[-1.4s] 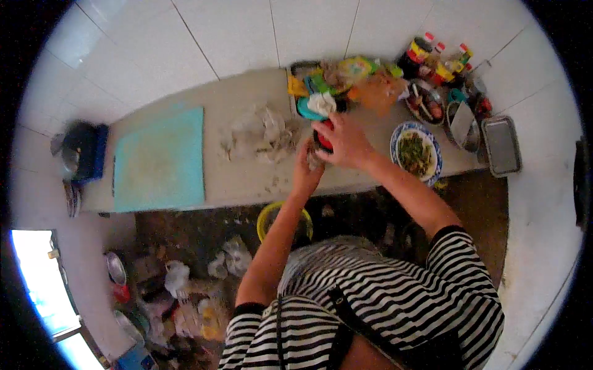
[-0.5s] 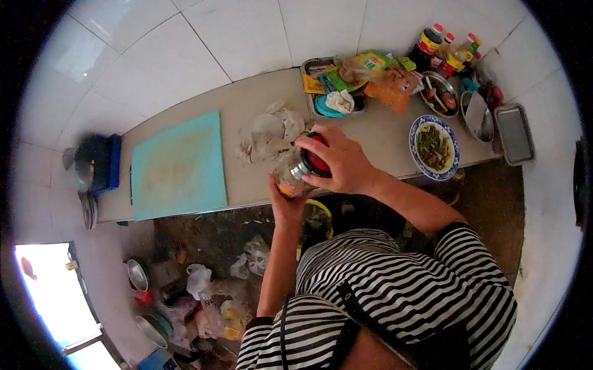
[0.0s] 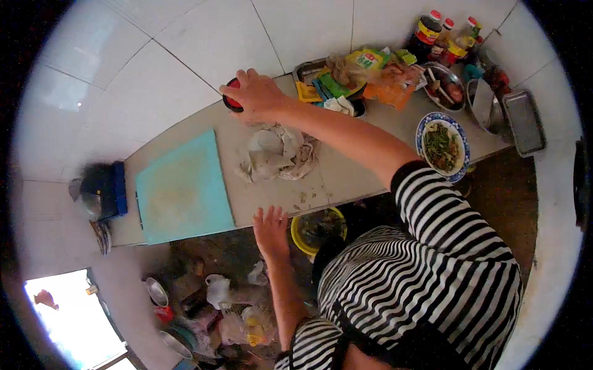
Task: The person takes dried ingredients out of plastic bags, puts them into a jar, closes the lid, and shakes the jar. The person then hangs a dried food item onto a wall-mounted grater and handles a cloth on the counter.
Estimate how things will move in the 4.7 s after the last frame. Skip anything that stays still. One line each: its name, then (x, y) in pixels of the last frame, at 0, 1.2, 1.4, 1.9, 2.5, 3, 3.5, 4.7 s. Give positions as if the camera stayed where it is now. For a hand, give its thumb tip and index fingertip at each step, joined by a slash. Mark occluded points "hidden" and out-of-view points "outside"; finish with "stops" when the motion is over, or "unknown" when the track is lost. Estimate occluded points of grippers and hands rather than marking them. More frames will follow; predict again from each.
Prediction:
glass jar with red lid: (243, 100) (258, 91) stops
small clear plastic bag of brown dried spice: (345, 71) (365, 71) (383, 62) (398, 101) (373, 159) (374, 162) (365, 161) (356, 168)
left hand: (252, 219)/(260, 206) (312, 206)/(313, 200) (324, 197)/(324, 192) (335, 174)/(336, 168) (339, 176)/(331, 164) (356, 196)/(365, 183) (366, 197)/(373, 182) (324, 206)/(332, 192)
right hand: (234, 112)/(226, 87) (372, 68)/(371, 64) (390, 52)/(387, 50) (411, 73)/(397, 75) (398, 163)/(387, 147) (370, 148)/(369, 131) (363, 129)/(364, 125) (382, 144)/(377, 139)

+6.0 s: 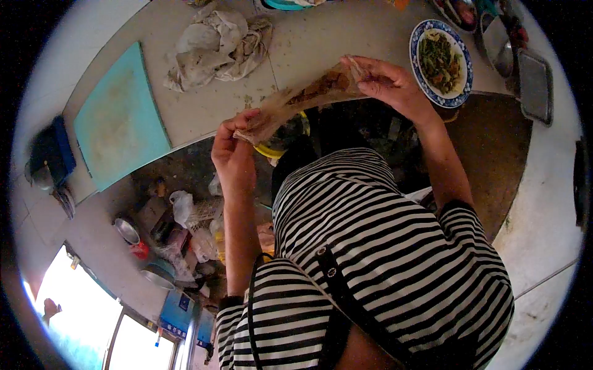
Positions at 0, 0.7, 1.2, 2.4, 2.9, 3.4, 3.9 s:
small clear plastic bag of brown dried spice: (310, 94) (289, 77) (288, 80) (285, 144) (255, 152) (242, 123) (240, 115)
left hand: (251, 131)/(247, 123) (294, 118)/(250, 86) (235, 98)/(231, 91) (255, 195)/(233, 160) (209, 225)/(203, 202) (134, 220)/(140, 215) (144, 230)/(147, 223)
right hand: (361, 87)/(346, 60) (327, 109)/(312, 87) (328, 84)/(323, 48) (261, 220)/(255, 205) (240, 225)/(222, 214) (317, 158)/(316, 153) (278, 143)/(292, 78)

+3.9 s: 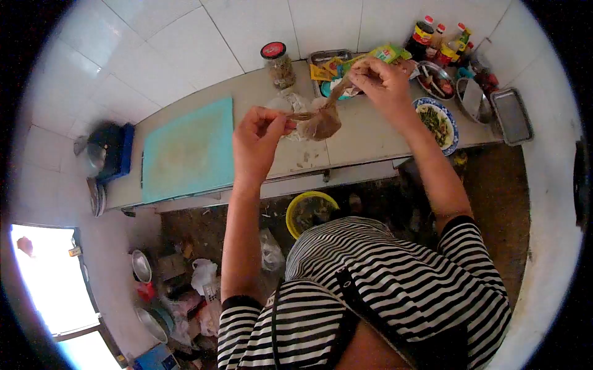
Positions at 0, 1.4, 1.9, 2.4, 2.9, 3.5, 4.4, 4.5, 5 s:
small clear plastic bag of brown dried spice: (321, 120) (321, 107) outside outside outside hidden hidden hidden hidden
left hand: (282, 117)/(281, 118) (304, 66)/(296, 39) (293, 10)/outside (259, 59)/(258, 51) (160, 25)/(163, 4) (354, 109)/(407, 59) (341, 4)/outside (330, 11)/outside (331, 106)/(323, 101)
right hand: (350, 76)/(351, 75) (335, 55)/(327, 48) unknown

